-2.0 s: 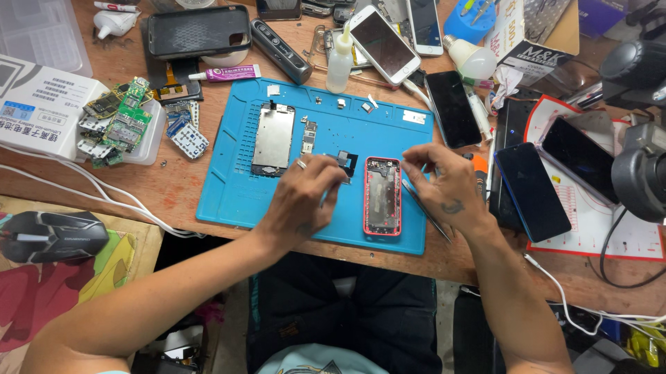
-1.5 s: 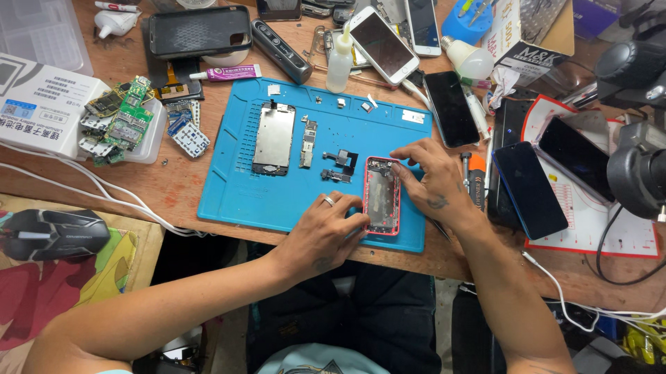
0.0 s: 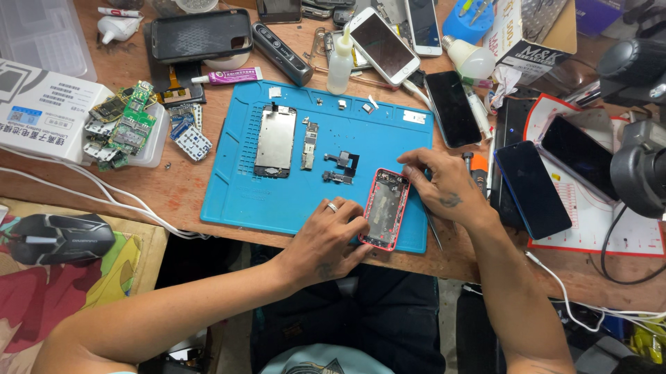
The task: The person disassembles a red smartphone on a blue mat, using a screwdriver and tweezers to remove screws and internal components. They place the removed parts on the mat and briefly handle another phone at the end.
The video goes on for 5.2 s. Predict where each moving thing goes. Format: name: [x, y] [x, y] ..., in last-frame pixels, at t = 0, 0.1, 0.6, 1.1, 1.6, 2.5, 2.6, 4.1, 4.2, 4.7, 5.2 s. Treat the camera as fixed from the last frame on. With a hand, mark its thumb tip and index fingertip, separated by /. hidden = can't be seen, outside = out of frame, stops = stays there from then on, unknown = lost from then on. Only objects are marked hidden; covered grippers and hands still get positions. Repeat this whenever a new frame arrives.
red phone back housing: [385, 210] [386, 210] [391, 209] [391, 209] [389, 212] [390, 210] [388, 209] [347, 203] [306, 187] [240, 123] [237, 120]
left hand: [369, 249]/[359, 234] [369, 249]/[359, 234] [370, 248]/[363, 232] [372, 250]/[365, 226] outside/[430, 353] outside/[421, 357] outside/[419, 358] [354, 228]/[325, 183] [320, 207]/[287, 172] [260, 140]/[224, 117] [255, 137]/[225, 117]

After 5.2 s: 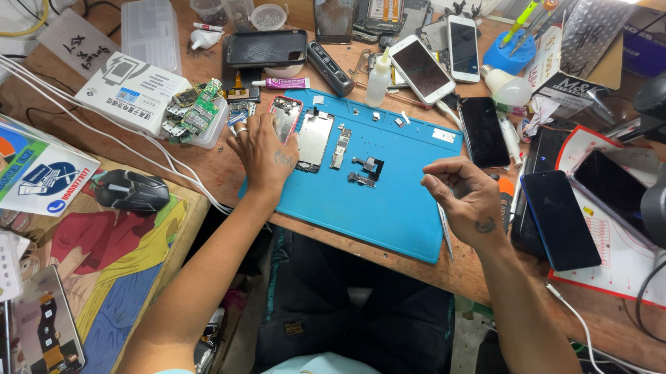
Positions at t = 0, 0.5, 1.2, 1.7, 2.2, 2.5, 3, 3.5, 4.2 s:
left hand: [294, 139]/[272, 119] [293, 140]/[270, 119] [314, 255]/[307, 246] [340, 303]/[336, 296] [363, 287]/[360, 282] [357, 264]/[354, 260] [352, 217]/[351, 214] [357, 222]/[354, 221] [366, 239]/[364, 238]
right hand: [426, 182]/[428, 172] [422, 181]/[425, 173] [423, 181]/[427, 172] [427, 177]/[429, 170] [433, 177]/[436, 171] [440, 174]/[446, 166] [445, 170]/[453, 161] [437, 171]/[443, 164] [435, 171]/[441, 164]

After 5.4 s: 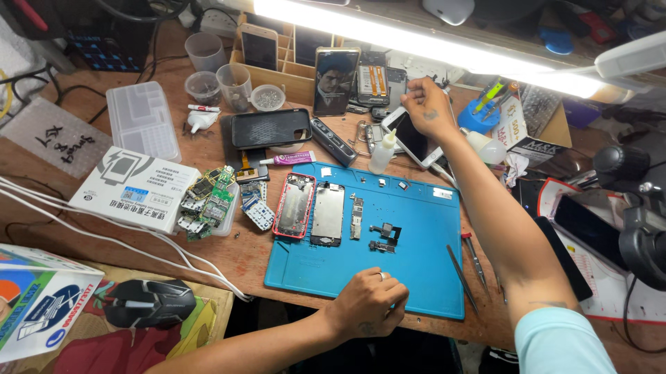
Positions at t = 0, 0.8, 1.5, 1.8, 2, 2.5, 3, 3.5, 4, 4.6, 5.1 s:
black phone with exposed battery and orange strips: [373, 79] [375, 75] [382, 75] [395, 75] [395, 83] [403, 91] [459, 183] [453, 262] [435, 266] [425, 269] [427, 257]
left hand: [400, 302]/[395, 304] [399, 301]/[392, 304] [400, 301]/[394, 306] [402, 306]/[397, 307] [402, 304]/[399, 306] [405, 304]/[400, 306] [402, 309]/[400, 310] [413, 318]/[409, 303] [407, 309]/[394, 298] [408, 299]/[391, 305] [408, 283]/[401, 290]
right hand: [405, 98]/[411, 87] [384, 88]/[404, 74] [395, 79]/[393, 82] [411, 79]/[409, 80] [412, 84]/[412, 81] [423, 97]/[420, 88] [480, 203]/[470, 182] [456, 293]/[461, 259] [433, 289]/[438, 267] [423, 293]/[431, 269] [414, 276]/[421, 252]

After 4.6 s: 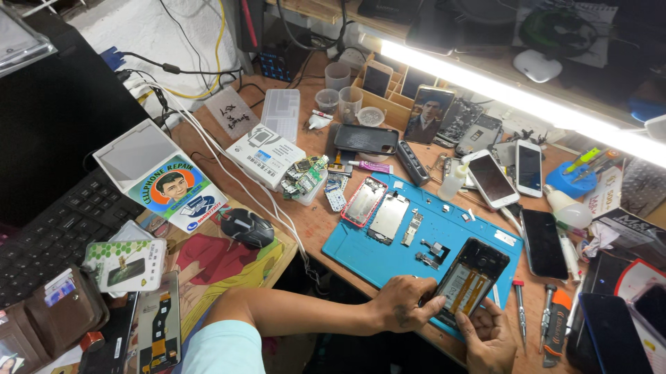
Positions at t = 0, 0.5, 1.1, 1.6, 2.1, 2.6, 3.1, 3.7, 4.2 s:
black phone with exposed battery and orange strips: [468, 284] [475, 276] [466, 268] [461, 269] [455, 268] [452, 268] [455, 267] [455, 267] [472, 286]
left hand: [443, 301]/[426, 304] [446, 283]/[438, 292] [441, 281]/[446, 279] [440, 276]/[446, 279] [444, 284]/[446, 282] [439, 280]/[445, 283] [439, 277]/[442, 280] [441, 285]/[444, 279] [453, 301]/[452, 296]
right hand: [464, 316]/[479, 299] [461, 305]/[476, 286] [463, 303]/[476, 282] [461, 301]/[465, 283] [461, 299]/[464, 277] [461, 300]/[466, 276] [460, 300]/[468, 276] [460, 298]/[469, 275] [474, 317]/[481, 295]

